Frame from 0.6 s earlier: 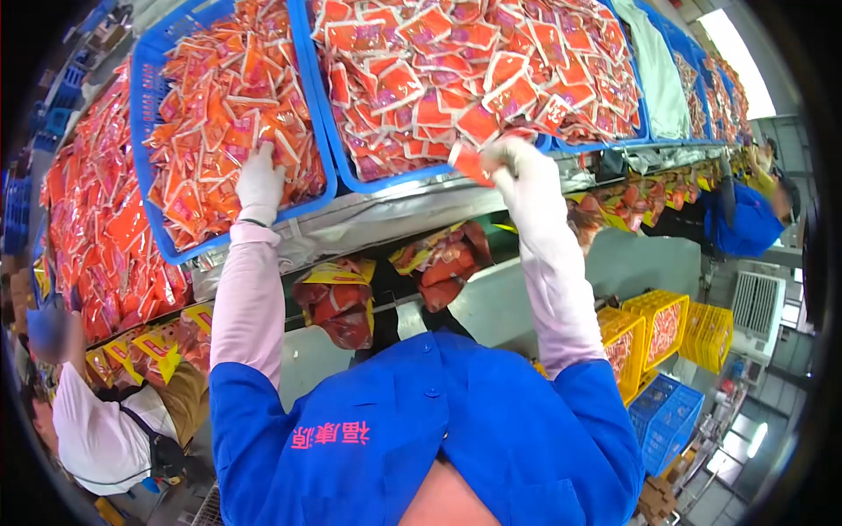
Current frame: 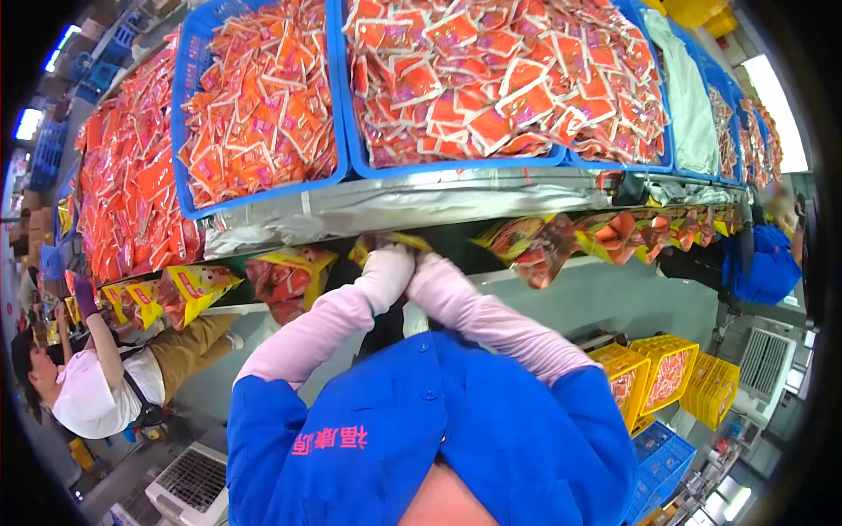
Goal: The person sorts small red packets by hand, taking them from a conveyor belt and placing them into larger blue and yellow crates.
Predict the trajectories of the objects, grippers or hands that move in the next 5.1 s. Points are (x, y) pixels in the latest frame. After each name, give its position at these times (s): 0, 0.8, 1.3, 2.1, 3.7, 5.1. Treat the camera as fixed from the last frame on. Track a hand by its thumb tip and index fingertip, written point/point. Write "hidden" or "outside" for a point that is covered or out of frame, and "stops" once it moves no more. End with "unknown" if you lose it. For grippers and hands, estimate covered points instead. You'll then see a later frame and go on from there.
small red packet with white edges: hidden (477, 125) (445, 257) hidden hidden hidden
yellow and clear snack bag: (391, 250) (359, 268) (319, 270) (319, 270) hidden hidden
yellow and clear snack bag: (530, 247) (530, 247) (530, 247) (384, 248) hidden hidden
left hand: (402, 265)/(399, 258) (352, 274)/(357, 269) (292, 119)/(292, 113) (399, 265)/(393, 263) (378, 264)/(371, 261) (363, 273)/(362, 274)
right hand: (424, 286)/(421, 281) (470, 130)/(491, 130) (459, 258)/(467, 249) (405, 298)/(406, 298) (379, 296)/(379, 291) (354, 223)/(349, 219)

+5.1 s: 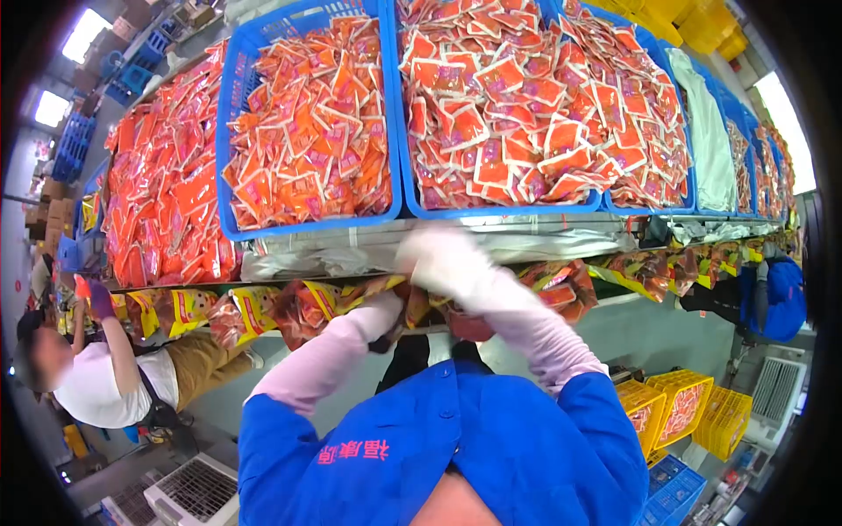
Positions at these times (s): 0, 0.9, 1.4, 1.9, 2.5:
left hand: (410, 309)/(408, 309) (339, 281)/(347, 270) (357, 347)/(355, 348) (312, 145)/(301, 140) (374, 340)/(375, 334)
right hand: (416, 264)/(409, 259) (480, 171)/(475, 170) (363, 323)/(373, 321) (380, 287)/(383, 275) (398, 341)/(400, 326)

